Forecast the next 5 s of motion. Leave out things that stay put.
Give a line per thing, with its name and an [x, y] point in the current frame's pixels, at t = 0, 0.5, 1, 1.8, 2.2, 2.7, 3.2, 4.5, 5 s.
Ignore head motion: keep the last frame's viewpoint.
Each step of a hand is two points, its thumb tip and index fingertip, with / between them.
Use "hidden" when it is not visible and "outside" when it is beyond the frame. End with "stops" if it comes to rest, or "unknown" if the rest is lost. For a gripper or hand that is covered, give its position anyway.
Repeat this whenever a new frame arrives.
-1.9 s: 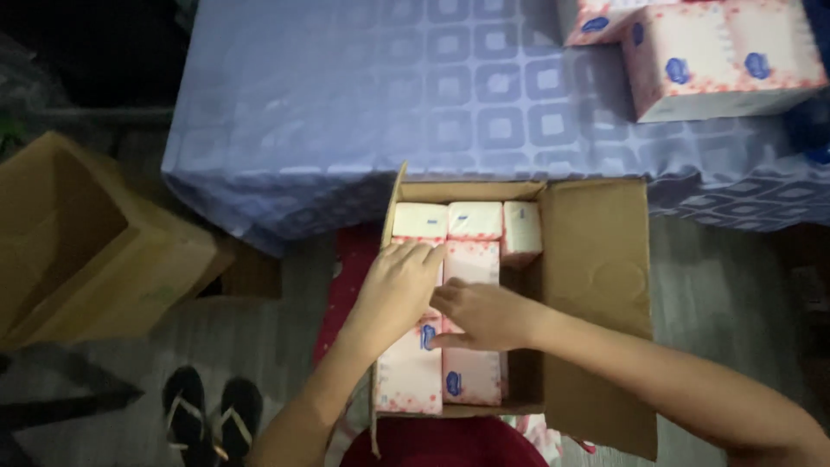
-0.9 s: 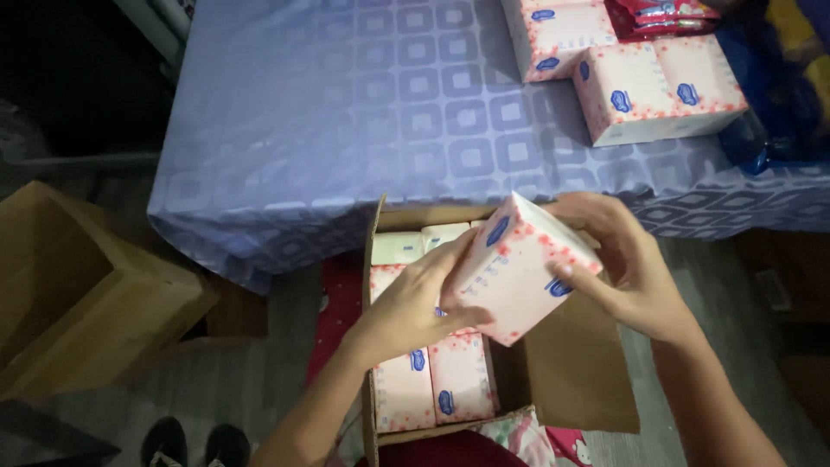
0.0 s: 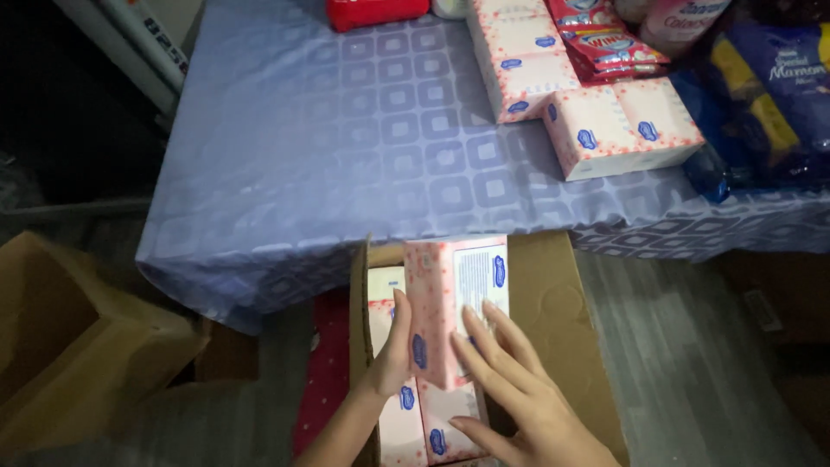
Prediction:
pink floral tissue pack: [456, 309] [453, 303] [515, 316] [575, 312] [525, 336] [507, 288] [518, 284] [685, 103] [685, 103]
left hand: [393, 294]/[456, 283] [400, 292]/[448, 280] [474, 325]/[471, 266] [497, 331]/[474, 251] [482, 325]/[473, 258] [482, 295]/[462, 255] [485, 290]/[462, 265] [505, 269]/[500, 228] [452, 356]/[444, 326]
right hand: [456, 424]/[456, 335] [466, 415]/[468, 337] [491, 361]/[557, 285] [595, 317]/[529, 306] [573, 322]/[550, 291] [541, 369]/[605, 283] [527, 358]/[599, 277] [638, 170]/[685, 129] [473, 351]/[457, 328]

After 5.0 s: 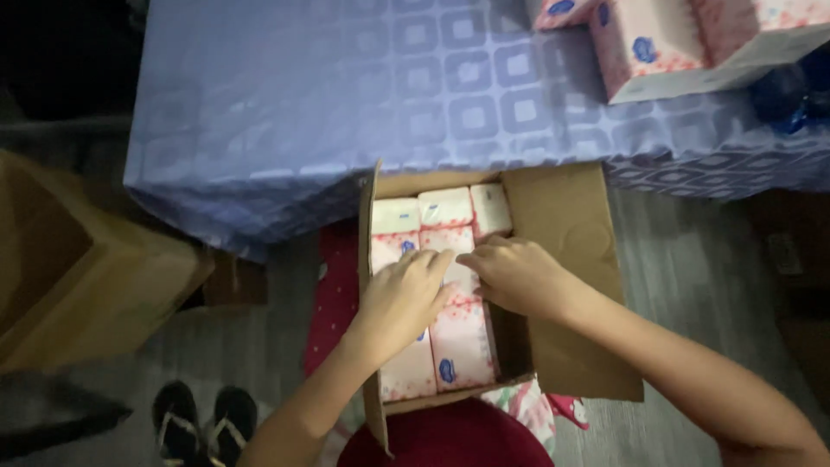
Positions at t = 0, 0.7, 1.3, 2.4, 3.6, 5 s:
pink floral tissue pack: [463, 348] [458, 352] [502, 275] [572, 256] [566, 231] [529, 273]
left hand: [459, 290]/[451, 259] [452, 288]/[440, 257] [465, 281]/[458, 221] [517, 317]/[503, 199] [498, 279]/[459, 182] [501, 295]/[487, 193]
right hand: [478, 286]/[463, 261] [461, 350]/[449, 307] [531, 271]/[525, 203] [547, 320]/[576, 246] [554, 290]/[680, 214] [563, 325]/[578, 291]

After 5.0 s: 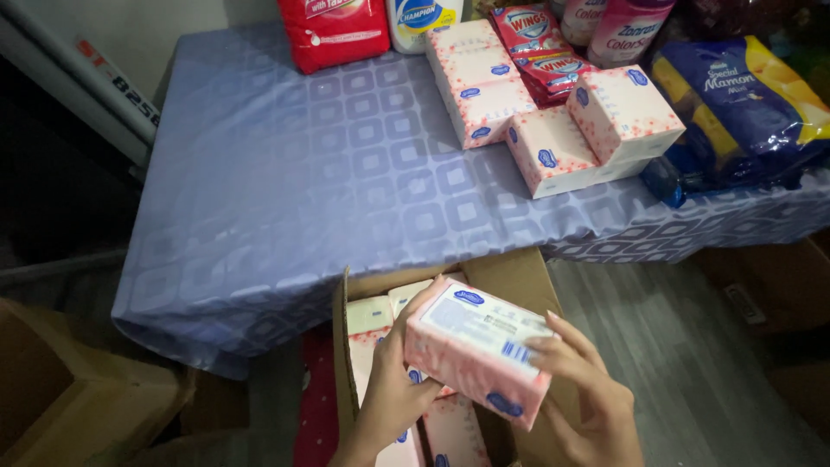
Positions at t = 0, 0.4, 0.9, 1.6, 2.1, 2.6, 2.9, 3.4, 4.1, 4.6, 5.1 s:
pink floral tissue pack: [477, 352] [479, 355] [482, 342] [480, 327] [556, 151] [567, 128] [568, 116] [555, 137] stops
pink floral tissue pack: [429, 365] [429, 365] [429, 365] [429, 365] [429, 365] [429, 365] [429, 365] [429, 365] [423, 365] [466, 324] [476, 314]
left hand: [467, 377]/[439, 286] [470, 371]/[441, 289] [448, 348]/[428, 283] [447, 322]/[423, 265] [465, 255]/[456, 216] [462, 259]/[454, 223] [454, 274]/[451, 243] [425, 335]/[422, 304] [421, 350]/[418, 316] [436, 330]/[413, 270] [466, 352]/[440, 272]
right hand: [533, 398]/[534, 362] [529, 395]/[531, 371] [523, 381]/[553, 298] [516, 381]/[521, 304] [552, 200]/[594, 154] [547, 162]/[596, 133] [547, 154]/[601, 129] [450, 345]/[435, 306] [439, 402]/[416, 328] [494, 388]/[479, 290] [540, 360]/[576, 256]

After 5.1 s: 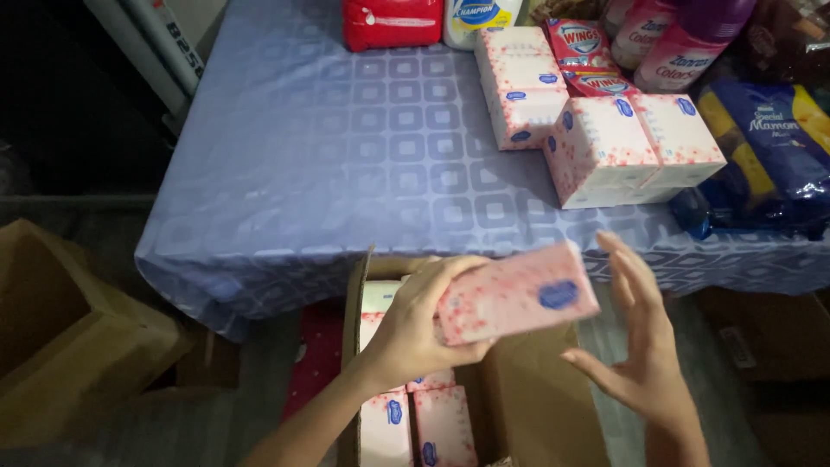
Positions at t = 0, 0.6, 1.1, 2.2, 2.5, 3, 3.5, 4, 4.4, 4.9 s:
pink floral tissue pack: [516, 293] [512, 290] [513, 283] [556, 237] [541, 250] [510, 305] [501, 232] [493, 37] [497, 20] [495, 33]
left hand: [488, 336]/[476, 254] [488, 328]/[460, 259] [463, 294]/[450, 236] [509, 316]/[490, 233] [488, 300]/[460, 227] [477, 323]/[455, 246] [470, 275]/[441, 205] [470, 61]/[458, 68] [481, 33]/[472, 33] [488, 47]/[463, 16]
right hand: [559, 352]/[613, 256] [529, 336]/[608, 256] [526, 332]/[587, 253] [557, 301]/[598, 232] [534, 314]/[625, 236] [564, 329]/[561, 345] [556, 276]/[611, 218] [537, 75]/[568, 18] [523, 29]/[523, 36] [517, 43]/[521, 42]

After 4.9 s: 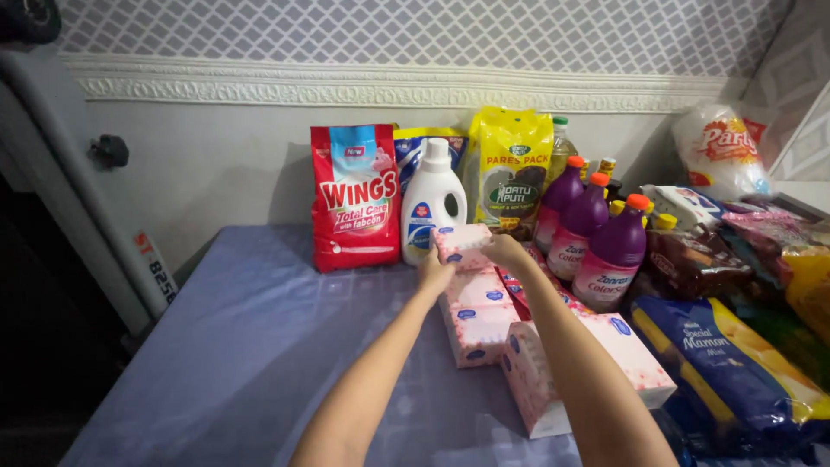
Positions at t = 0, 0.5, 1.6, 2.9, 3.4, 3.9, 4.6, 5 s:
left hand: [458, 256]/[434, 233] [454, 309]/[445, 279] outside outside outside outside outside outside
right hand: [483, 249]/[487, 248] [471, 325]/[468, 287] outside outside outside outside outside outside

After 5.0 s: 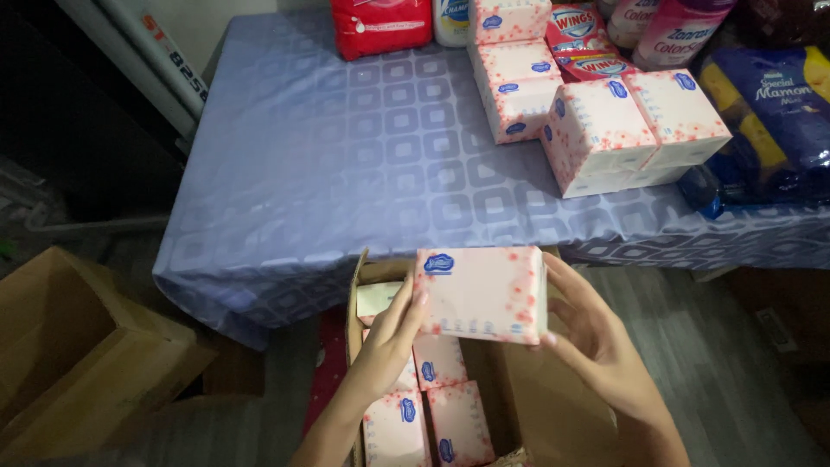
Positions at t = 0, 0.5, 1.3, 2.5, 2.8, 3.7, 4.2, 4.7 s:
pink floral tissue pack: [480, 294] [432, 315] [522, 312] [514, 308] [501, 298] [512, 34] [509, 47] [511, 33]
left hand: [423, 304]/[415, 266] [400, 301]/[451, 294] [489, 384]/[447, 257] [436, 298]/[445, 254] [445, 282]/[457, 247] [485, 34]/[469, 38] [493, 43]/[470, 38] [485, 39]/[457, 29]
right hand: [538, 338]/[544, 259] [454, 427]/[455, 347] [566, 333]/[552, 296] [548, 352]/[584, 311] [538, 353]/[568, 304] [547, 13]/[554, 0] [536, 25]/[545, 22] [540, 19]/outside

